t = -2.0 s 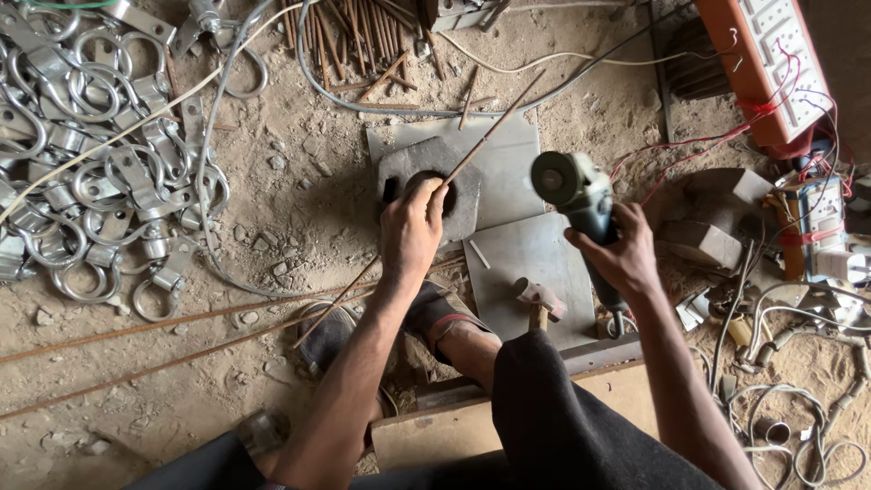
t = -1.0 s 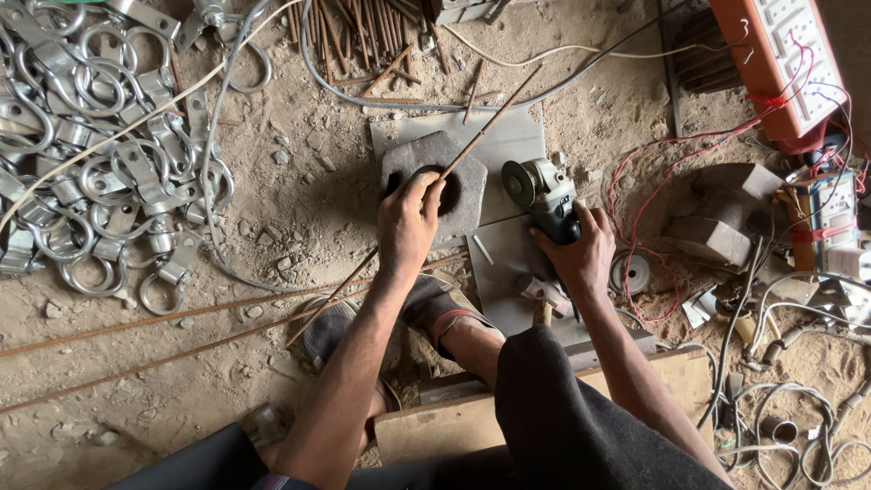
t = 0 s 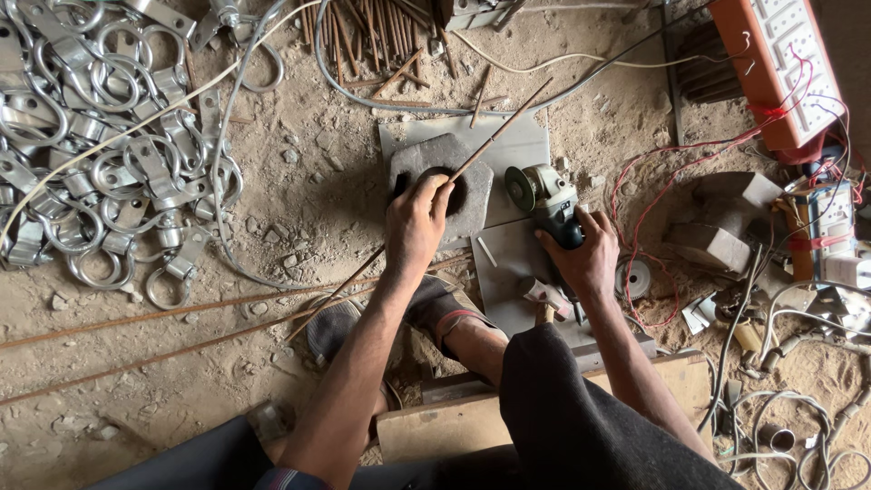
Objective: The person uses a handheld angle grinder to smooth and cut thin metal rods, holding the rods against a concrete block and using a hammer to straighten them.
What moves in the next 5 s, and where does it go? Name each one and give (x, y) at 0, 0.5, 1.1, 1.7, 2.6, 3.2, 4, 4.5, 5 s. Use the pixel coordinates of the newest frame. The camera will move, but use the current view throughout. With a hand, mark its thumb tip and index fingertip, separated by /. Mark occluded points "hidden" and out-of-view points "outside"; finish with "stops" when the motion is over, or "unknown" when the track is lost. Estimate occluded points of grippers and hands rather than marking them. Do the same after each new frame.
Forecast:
angle grinder: (557, 218) (560, 218) (573, 219) stops
long thin rusty rod: (423, 208) (426, 207) (425, 204) (421, 209) (414, 217) (420, 210) (406, 212) (404, 221) (366, 241)
wooden-handled hammer: (547, 304) (547, 304) (547, 304) (547, 304) (543, 299) (543, 308) (549, 289) (546, 293) (528, 247)
left hand: (449, 185)/(445, 177) (450, 185)/(447, 177) (448, 183)/(445, 175) (452, 184)/(448, 176) (458, 183)/(454, 183) (460, 197)/(458, 187) (460, 198)/(452, 178) (402, 244)/(368, 208) (350, 262)/(350, 268)
right hand: (540, 235)/(574, 208) (545, 235)/(577, 212) (566, 226)/(587, 215) (564, 222)/(594, 207) (535, 289)/(548, 266) (558, 317)/(556, 295) (553, 297)/(565, 277) (548, 320)/(568, 292) (533, 272)/(544, 242)

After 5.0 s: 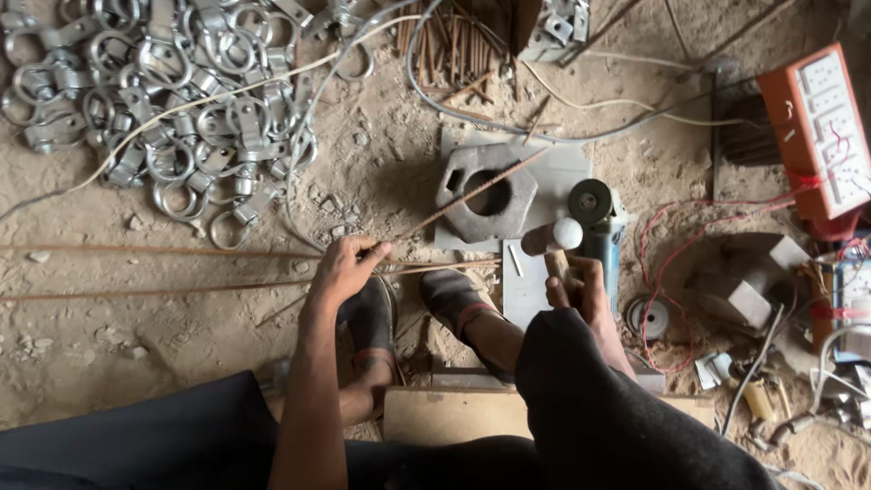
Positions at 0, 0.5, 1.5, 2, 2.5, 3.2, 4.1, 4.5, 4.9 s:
long thin rusty rod: (406, 234) (391, 236) (405, 245) (414, 241) (414, 240) (431, 257) (488, 208) stops
wooden-handled hammer: (555, 252) (555, 177) (570, 269) (565, 236) (534, 190) (564, 267) (554, 275) stops
left hand: (388, 248)/(386, 258) (380, 248)/(372, 247) (395, 247)/(394, 260) (405, 249)/(399, 241) (408, 246)/(402, 242) (426, 259)/(428, 259) (447, 232)/(438, 225) (444, 231)/(438, 223) (450, 229)/(445, 221)
right hand: (558, 274)/(571, 250) (544, 201)/(572, 184) (568, 300)/(584, 288) (556, 266)/(576, 253) (533, 222)/(552, 206) (567, 268)/(577, 258) (654, 129)/(654, 123) (661, 113)/(640, 116) (664, 117)/(639, 125)

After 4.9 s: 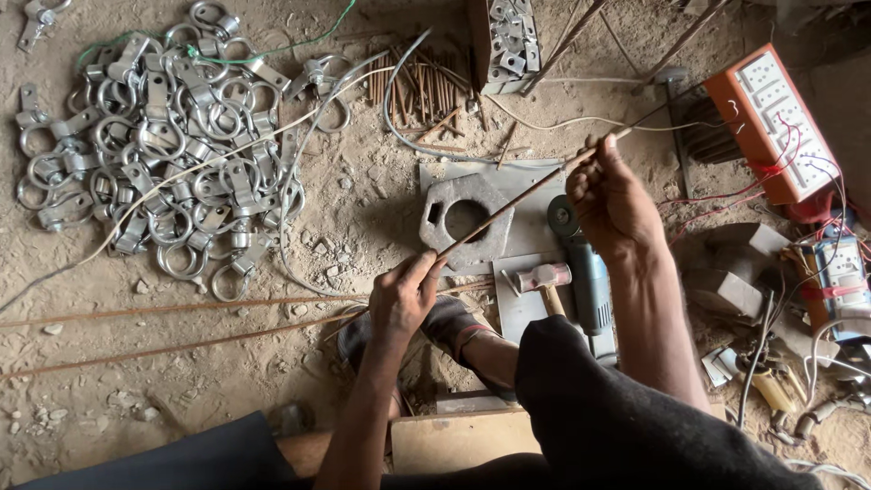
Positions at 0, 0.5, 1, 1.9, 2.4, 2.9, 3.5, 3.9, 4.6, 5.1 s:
long thin rusty rod: (470, 234) (447, 241) (452, 243) (437, 260) (475, 261) (469, 233) (461, 237) stops
short rusty rod piece: hidden hidden hidden (636, 217) (605, 257) (603, 238) (606, 240) (597, 233) (594, 121) (595, 177)
short rusty rod piece: hidden hidden hidden hidden hidden hidden hidden (449, 100) (502, 151) (516, 143)
left hand: (440, 259)/(434, 252) (433, 262)/(434, 252) (424, 252)/(425, 242) (437, 266)/(439, 251) (486, 261)/(492, 240) (487, 221)/(483, 208) (447, 109)/(441, 111) (442, 100)/(441, 103) (498, 162)/(507, 143) (510, 158)/(516, 130)
right hand: (615, 138)/(594, 147) (611, 160)/(588, 169) (588, 177)/(582, 179) (620, 205)/(614, 209) (590, 262)/(588, 260) (587, 246)/(586, 242) (592, 250)/(592, 248) (595, 247)/(595, 232) (599, 138)/(603, 127) (599, 183)/(603, 168)

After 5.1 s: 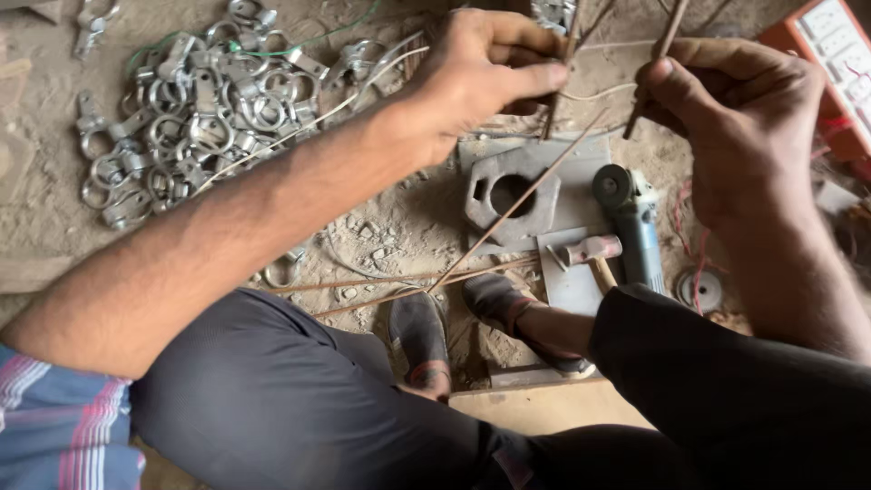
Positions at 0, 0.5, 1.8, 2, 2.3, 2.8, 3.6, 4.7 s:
short rusty rod piece: (655, 65) (597, 92) (593, 97) (592, 99) (593, 99) (590, 100) stops
short rusty rod piece: (562, 65) (573, 92) (581, 104) (582, 100) (582, 99) (579, 98) stops
left hand: (558, 80)/(559, 55) (563, 106)/(571, 84) (572, 118)/(575, 100) (572, 113)/(576, 97) (576, 112)/(580, 97) (571, 112)/(576, 94) (570, 117)/(574, 98) (575, 116)/(576, 102)
right hand: (661, 69)/(662, 55) (606, 102)/(606, 89) (608, 101)/(598, 97) (608, 104)/(599, 99) (609, 103)/(599, 100) (606, 104)/(593, 99) (602, 107)/(593, 104) (603, 108)/(593, 106)

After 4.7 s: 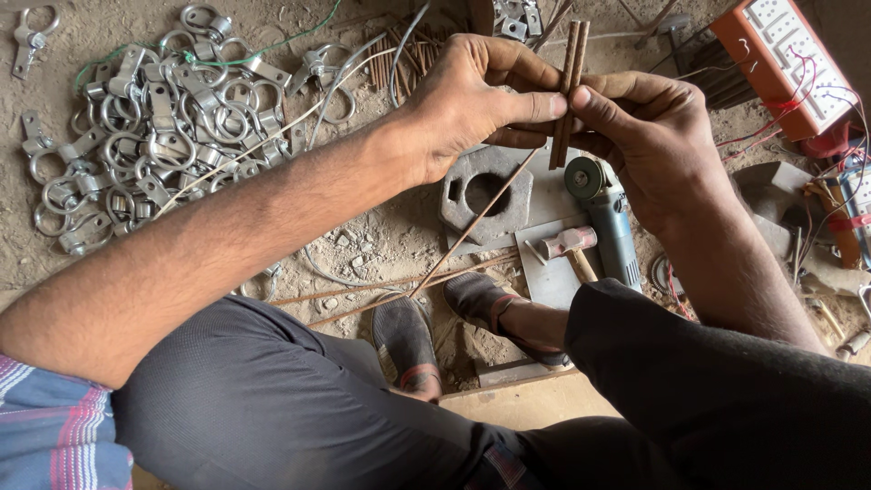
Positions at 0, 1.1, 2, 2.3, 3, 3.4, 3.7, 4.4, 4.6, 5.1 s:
short rusty rod piece: (573, 94) (569, 96) (548, 119) (519, 159) (522, 153) (463, 66) hidden hidden hidden hidden
short rusty rod piece: (563, 94) (559, 96) (540, 119) (513, 159) (517, 147) (458, 76) hidden hidden hidden hidden
short rusty rod piece: hidden hidden hidden (514, 103) (514, 103) (514, 103) (514, 103) (514, 103) (518, 94) (524, 60)
white chalk stick: (535, 252) (535, 252) (535, 252) (535, 252) (535, 252) (535, 252) (535, 252) (535, 252) (535, 252) (533, 228)
left hand: (561, 106)/(562, 91) (552, 109)/(554, 93) (535, 125)/(535, 115) (505, 161)/(505, 149) (504, 156)/(507, 149) (461, 132)/(465, 125) (420, 174)/(424, 174) (511, 122)/(498, 117) (511, 115)/(506, 109) (523, 94)/(518, 97)
right hand: (589, 96)/(579, 95) (585, 99)/(575, 97) (560, 122)/(550, 120) (528, 158)/(518, 162) (527, 149)/(520, 149) (467, 67)/(466, 70) (513, 122)/(511, 111) (550, 228)/(545, 215) (556, 240)/(547, 227) (523, 195)/(530, 199)

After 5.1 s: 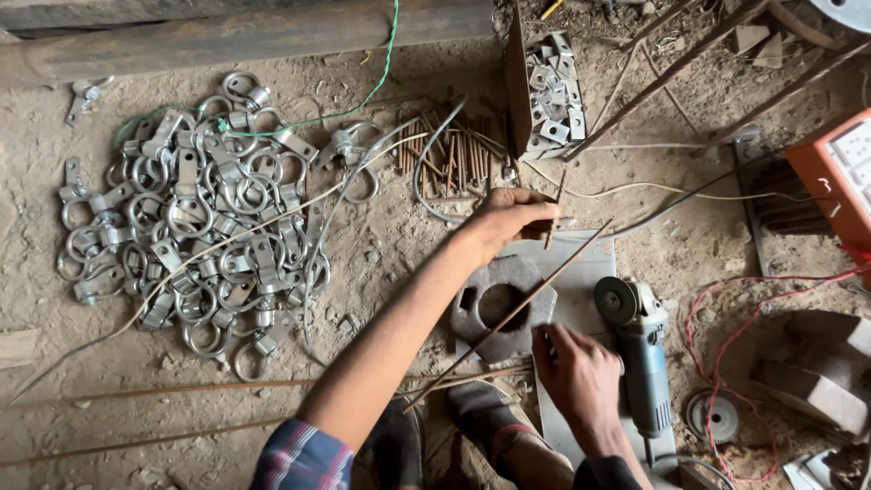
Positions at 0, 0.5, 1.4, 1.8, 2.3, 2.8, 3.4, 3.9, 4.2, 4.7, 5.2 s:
long thin rusty rod: (509, 316) (509, 316) (490, 326) (488, 329) (489, 333) (489, 332) (489, 333) (489, 333) (483, 340) stops
short rusty rod piece: (554, 210) (534, 255) (557, 242) (554, 245) (555, 249) (555, 249) (556, 249) (554, 250) stops
left hand: (558, 216)/(552, 214) (531, 261)/(527, 254) (554, 247)/(551, 237) (556, 245)/(550, 239) (553, 248)/(548, 242) (553, 251)/(545, 242) (552, 252)/(545, 244) (552, 252)/(546, 243) (551, 251)/(545, 241) (554, 244)/(540, 230) (552, 251)/(548, 241)
right hand: (536, 335)/(543, 337) (573, 302)/(571, 286) (534, 282)/(548, 268) (532, 287)/(546, 265) (532, 289)/(546, 267) (532, 288)/(545, 267) (531, 288)/(544, 266) (531, 289)/(544, 266) (529, 286)/(544, 268) (530, 295)/(546, 271) (529, 294)/(543, 271)

